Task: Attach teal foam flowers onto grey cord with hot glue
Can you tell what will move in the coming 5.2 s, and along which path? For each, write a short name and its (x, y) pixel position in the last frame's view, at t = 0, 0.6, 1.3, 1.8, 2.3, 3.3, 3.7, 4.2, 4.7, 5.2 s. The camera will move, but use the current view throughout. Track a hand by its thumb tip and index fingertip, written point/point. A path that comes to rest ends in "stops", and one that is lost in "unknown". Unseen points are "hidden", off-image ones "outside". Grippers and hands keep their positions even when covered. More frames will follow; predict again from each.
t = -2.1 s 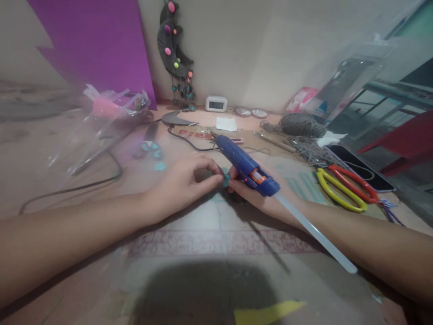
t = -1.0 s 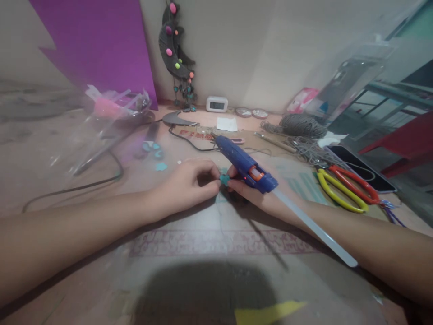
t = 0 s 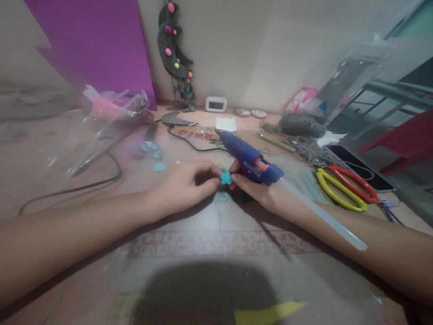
blue hot glue gun: (249, 158) (248, 158) (245, 163) (246, 161) (244, 163) (243, 166) (253, 159) (277, 148) (262, 164) (257, 165)
teal foam flower: (226, 179) (225, 175) (226, 182) (226, 182) (223, 183) (224, 185) (227, 180) (219, 163) (211, 154) (210, 154)
left hand: (220, 180)/(223, 184) (225, 176)/(219, 181) (224, 183)/(219, 187) (223, 180)/(221, 187) (219, 184)/(220, 188) (219, 186)/(222, 188) (225, 181)/(221, 186) (214, 166)/(212, 174) (205, 159)/(203, 166) (205, 160)/(204, 166)
right hand: (233, 177)/(234, 174) (231, 177)/(233, 172) (229, 182)/(230, 177) (229, 180)/(232, 177) (229, 182)/(230, 178) (229, 184)/(232, 178) (232, 177)/(235, 174) (256, 159)/(253, 167) (245, 175)/(250, 176) (239, 175)/(251, 175)

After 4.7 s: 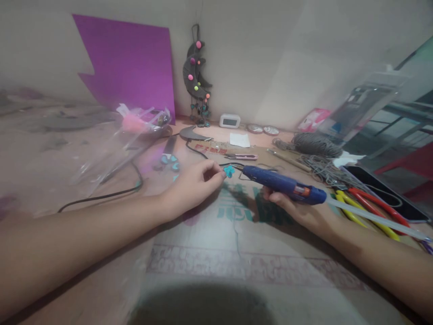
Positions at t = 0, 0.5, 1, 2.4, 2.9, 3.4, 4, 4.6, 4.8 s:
right hand: (263, 194)/(267, 195) (256, 193)/(268, 194) (258, 192)/(267, 193) (257, 191)/(267, 195) (257, 190)/(265, 192) (261, 188)/(264, 186) (260, 187)/(266, 189) stops

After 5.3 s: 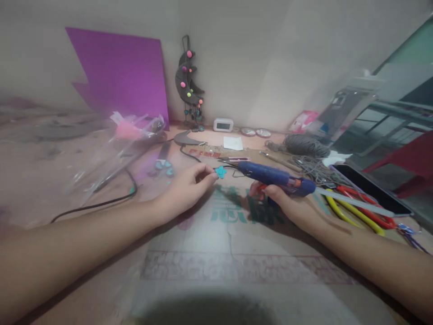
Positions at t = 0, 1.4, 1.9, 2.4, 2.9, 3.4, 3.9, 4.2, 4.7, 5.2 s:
blue hot glue gun: (273, 178) (243, 123) (244, 132) stops
teal foam flower: (221, 172) (224, 178) (225, 179) (226, 180) (227, 182) (232, 190) (224, 178) (223, 176) (223, 175) (227, 180)
short grey cord: (260, 171) (260, 171) (260, 171) (243, 173) (236, 175) (258, 168) (237, 178) (256, 170) (256, 170) (251, 172)
left hand: (216, 175)/(212, 183) (219, 180)/(216, 188) (219, 180)/(216, 189) (221, 182)/(217, 190) (220, 183)/(220, 190) (223, 193)/(224, 199) (219, 180)/(217, 187) (219, 177)/(216, 185) (218, 177)/(215, 185) (220, 184)/(218, 190)
right hand: (262, 185)/(259, 190) (242, 132)/(243, 128) (262, 141)/(261, 140) (247, 173)/(244, 173) (247, 172)/(244, 177) (236, 184)/(231, 185) (244, 176)/(236, 178) (241, 190)/(235, 192) (245, 199)/(233, 198) (236, 187)/(236, 188)

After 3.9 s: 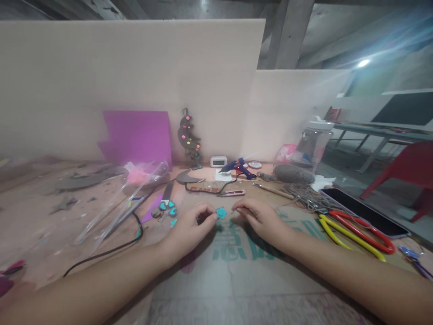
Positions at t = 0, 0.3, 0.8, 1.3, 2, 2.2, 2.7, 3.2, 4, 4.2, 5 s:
short grey cord: (233, 211) (246, 203) (241, 206) stops
left hand: (217, 215)/(216, 223) (216, 213)/(215, 221) (216, 212)/(214, 221) (218, 219)/(217, 226) (218, 221)/(218, 228) (219, 221)/(218, 229) (221, 222)/(221, 231) (225, 225)/(222, 234) (223, 221)/(220, 234) (224, 222)/(221, 234) (222, 225)/(218, 235)
right hand: (240, 209)/(233, 212) (237, 224)/(233, 226) (240, 232)/(229, 233) (233, 221)/(233, 222) (232, 222)/(231, 220) (233, 221)/(231, 220) (231, 220)/(231, 224) (230, 222)/(232, 227) (229, 222)/(229, 227) (229, 223)/(231, 228) (228, 226)/(232, 231)

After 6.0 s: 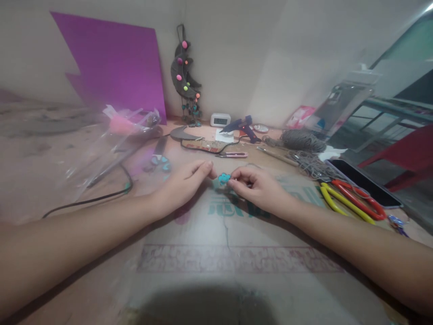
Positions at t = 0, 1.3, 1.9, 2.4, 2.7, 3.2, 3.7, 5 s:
teal foam flower: (224, 179) (225, 186) (222, 176) (228, 188) (227, 187) (226, 184) (228, 185) (225, 178)
short grey cord: (248, 165) (244, 173) (247, 167) (227, 171) (224, 172) (224, 169) (225, 169) (230, 169)
left hand: (213, 164)/(213, 179) (220, 188)/(217, 193) (221, 177)/(214, 187) (221, 190)/(220, 197) (224, 189)/(219, 196) (223, 184)/(219, 193) (226, 185)/(224, 194) (223, 180)/(218, 190)
right hand: (228, 184)/(231, 188) (240, 176)/(226, 169) (232, 179)/(235, 198) (232, 181)/(215, 176) (238, 178)/(220, 169) (230, 188)/(221, 172) (231, 185)/(221, 172) (233, 180)/(232, 182)

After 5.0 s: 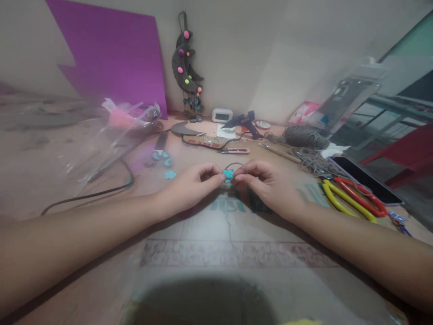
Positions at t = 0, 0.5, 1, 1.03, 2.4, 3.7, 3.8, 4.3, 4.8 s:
short grey cord: (233, 164) (236, 170) (234, 168) (234, 168) (230, 160) (222, 174) (222, 176) (226, 187) (235, 191)
left hand: (226, 176)/(220, 186) (229, 184)/(225, 192) (229, 183)/(227, 191) (229, 183)/(227, 191) (230, 180)/(222, 187) (225, 179)/(228, 171) (225, 182)/(230, 171) (227, 175)/(225, 183) (228, 179)/(222, 186)
right hand: (236, 176)/(234, 178) (233, 178)/(242, 183) (232, 176)/(241, 178) (232, 176)/(240, 178) (231, 175)/(231, 180) (236, 177)/(238, 183) (236, 176)/(238, 182) (235, 181)/(236, 186) (233, 182)/(233, 187)

